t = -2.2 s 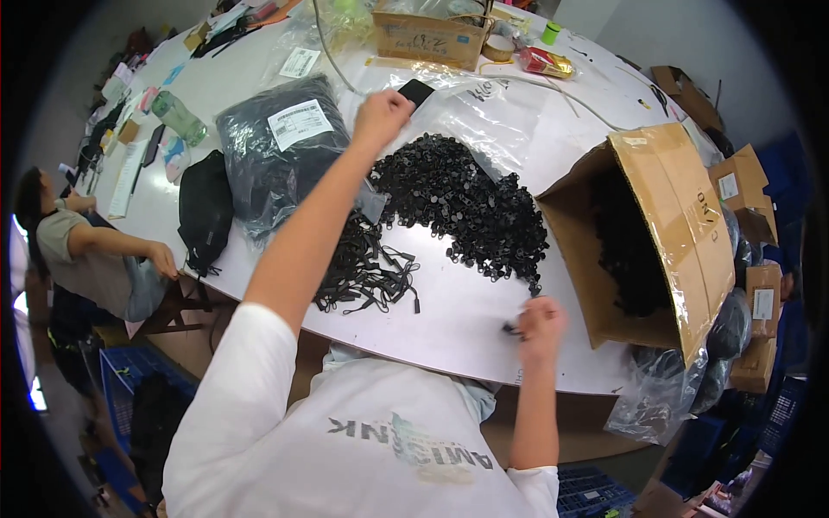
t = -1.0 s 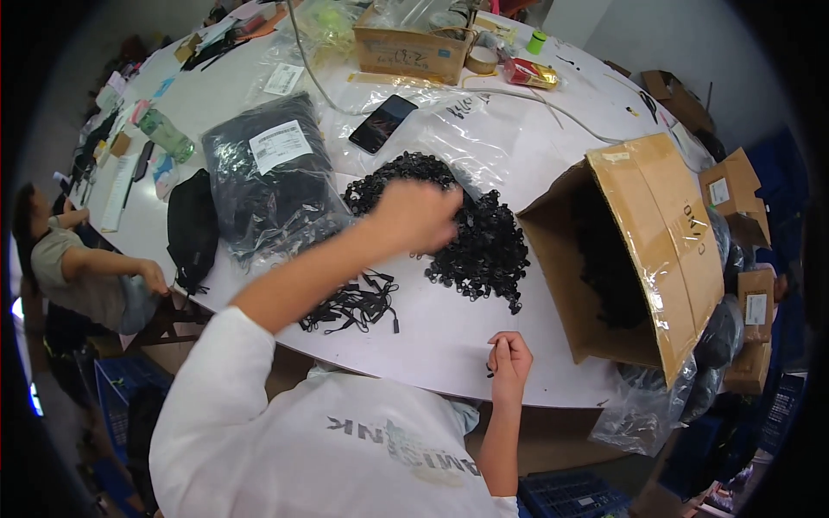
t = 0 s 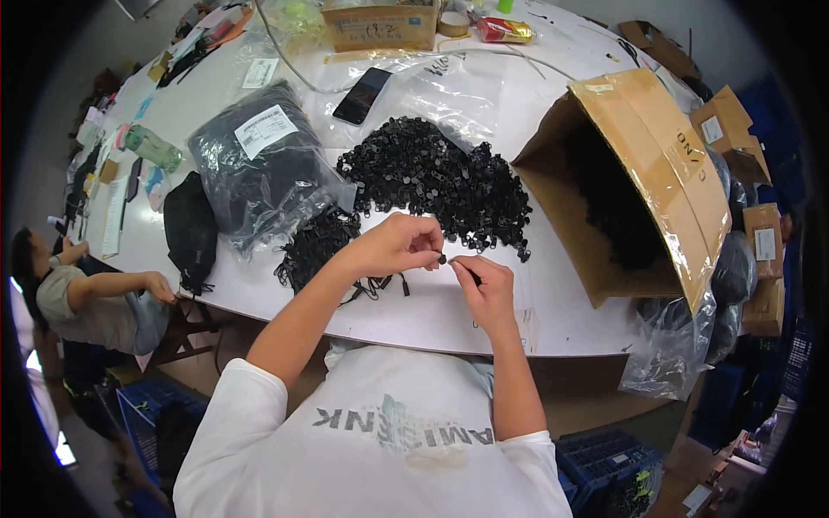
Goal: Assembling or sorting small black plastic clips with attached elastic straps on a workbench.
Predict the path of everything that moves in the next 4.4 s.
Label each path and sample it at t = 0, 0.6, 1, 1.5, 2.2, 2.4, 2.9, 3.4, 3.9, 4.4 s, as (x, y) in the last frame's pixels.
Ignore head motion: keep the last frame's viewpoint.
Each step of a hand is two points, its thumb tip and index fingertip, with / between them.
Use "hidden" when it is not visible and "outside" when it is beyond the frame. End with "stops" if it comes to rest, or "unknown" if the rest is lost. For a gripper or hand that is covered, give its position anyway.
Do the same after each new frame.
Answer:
bunch of black cord loops: (473, 276) (454, 328) (481, 312) (472, 325) (486, 290) (480, 286) (483, 302) (473, 296) (472, 297) (473, 312)
small black plastic clip: (440, 258) (425, 328) (444, 325) (461, 312) (472, 279) (471, 268) (474, 280) (461, 281) (457, 283) (462, 291)
left hand: (433, 257)/(431, 253) (424, 324)/(430, 320) (435, 331)/(430, 342) (449, 282)/(439, 290) (466, 269)/(464, 266) (460, 258)/(458, 255) (465, 270)/(463, 269) (456, 270)/(450, 274) (456, 260)/(457, 266) (459, 283)/(463, 274)
right hand: (457, 265)/(457, 265) (430, 336)/(431, 334) (436, 331)/(446, 324) (450, 312)/(458, 312) (473, 288)/(470, 280) (477, 293)/(468, 282) (455, 288)/(468, 265) (447, 291)/(454, 277) (449, 292)/(459, 285) (454, 295)/(462, 292)

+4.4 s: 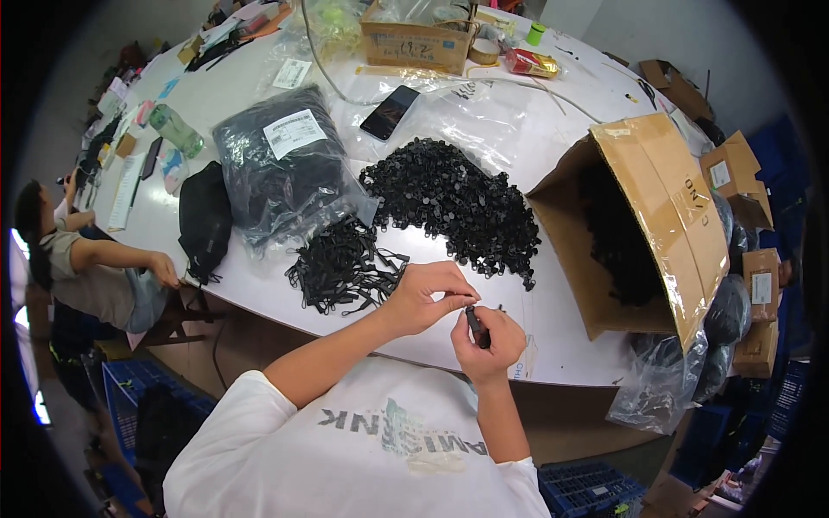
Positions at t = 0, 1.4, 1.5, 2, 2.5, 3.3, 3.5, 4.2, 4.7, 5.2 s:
bunch of black cord loops: (479, 332) (484, 332) (484, 332) (487, 329) (477, 331) (513, 253) (491, 226) (491, 212) (502, 223) (506, 226)
small black plastic clip: (470, 311) (479, 322) (479, 322) (473, 313) (463, 319) (504, 232) (477, 203) (477, 195) hidden hidden
left hand: (468, 302)/(473, 295) (468, 322)/(475, 314) (470, 324)/(477, 314) (462, 310)/(467, 302) (458, 310)/(461, 309) (493, 230)/(503, 221) (466, 204)/(476, 193) (470, 195)/(475, 185) (488, 218)/(485, 205) (476, 190)/(464, 186)
right hand: (463, 313)/(471, 312) (474, 327)/(481, 329) (474, 326)/(481, 329) (467, 323)/(471, 323) (456, 324)/(462, 325) (495, 243)/(505, 241) (473, 212)/(484, 209) (475, 207)/(487, 210) (483, 211)/(494, 214) (478, 209)/(490, 215)

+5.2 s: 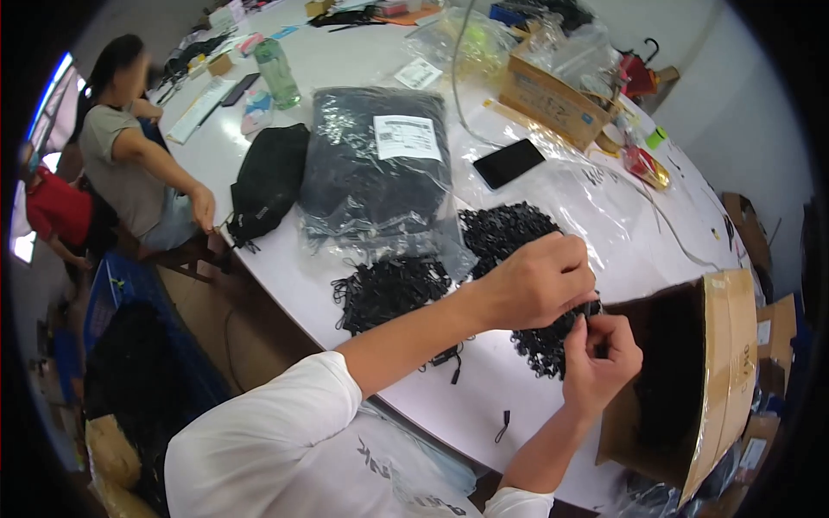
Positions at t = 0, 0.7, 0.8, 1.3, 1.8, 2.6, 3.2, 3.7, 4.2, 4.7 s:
bunch of black cord loops: (597, 347) (569, 389) (559, 391) (539, 408) (585, 394) (586, 353) (569, 340) (559, 335) (571, 348) (558, 343)
left hand: (586, 298)/(580, 291) (572, 339)/(554, 322) (568, 339)/(553, 318) (553, 321)/(551, 300) (503, 344)/(509, 330) (512, 319)/(514, 312) (548, 315)/(544, 307) stops
right hand: (577, 318)/(587, 330) (557, 364)/(567, 370) (547, 367)/(556, 373) (531, 391)/(533, 396) (618, 383)/(614, 376) (586, 342)/(586, 331) (575, 332)/(573, 317) (558, 329)/(561, 327) (562, 332)/(557, 337) (555, 328)/(555, 338)

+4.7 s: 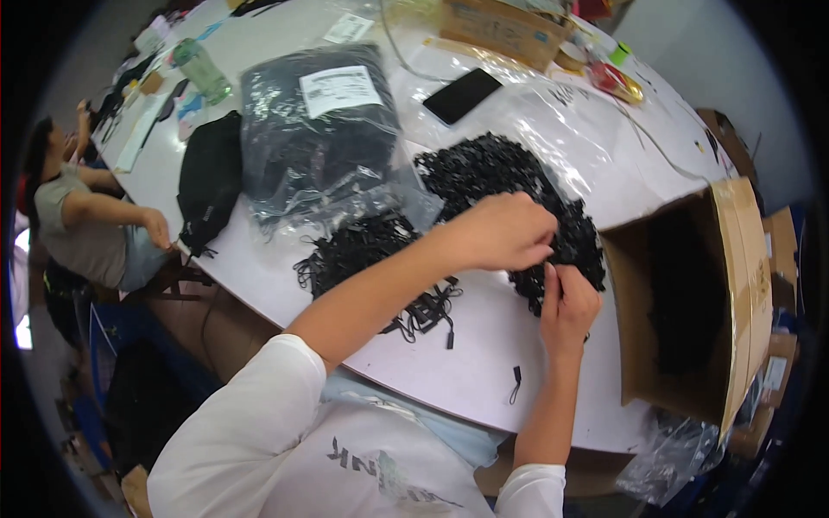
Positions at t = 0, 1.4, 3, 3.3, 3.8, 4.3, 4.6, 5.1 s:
bunch of black cord loops: (558, 282) (559, 294) (570, 283) (578, 295) (578, 291) (562, 313) (515, 291) (582, 337)
small black plastic clip: (551, 258) (551, 274) hidden hidden hidden hidden hidden hidden
left hand: (545, 252)/(534, 243) (559, 252)/(538, 261) (563, 269)/(559, 262) (579, 288)/(572, 276) (567, 271)/(559, 257) (552, 235)/(522, 227) (547, 196)/(516, 211) (556, 322)/(560, 293)
right hand: (552, 266)/(554, 277) (549, 283)/(555, 278) (553, 275)/(555, 274) (564, 276)/(560, 281) (562, 277)/(556, 280) (551, 293)/(550, 304) (517, 291)/(526, 310) (638, 315)/(619, 313)

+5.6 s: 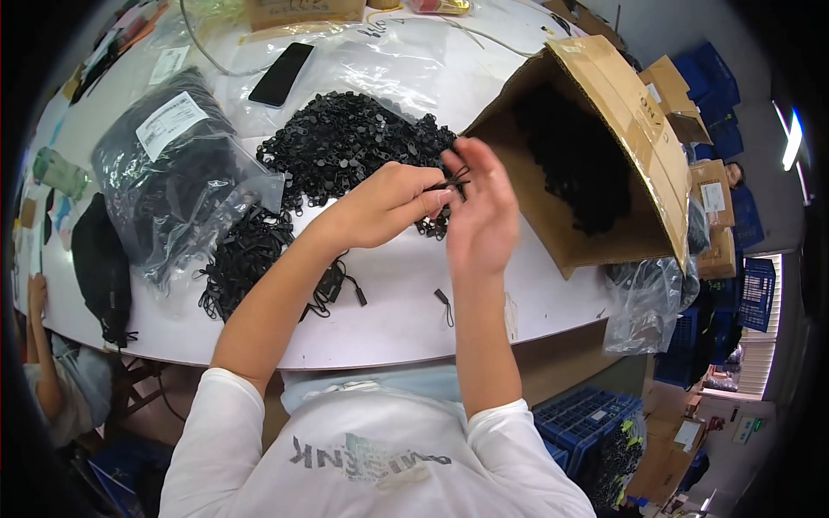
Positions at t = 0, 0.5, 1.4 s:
bunch of black cord loops: (455, 184) (514, 229) (451, 174)
left hand: (447, 199)/(431, 207) (404, 225)/(389, 207) (385, 207)/(383, 197)
right hand: (489, 170)/(473, 145) (544, 211)/(516, 209) (451, 153)/(437, 171)

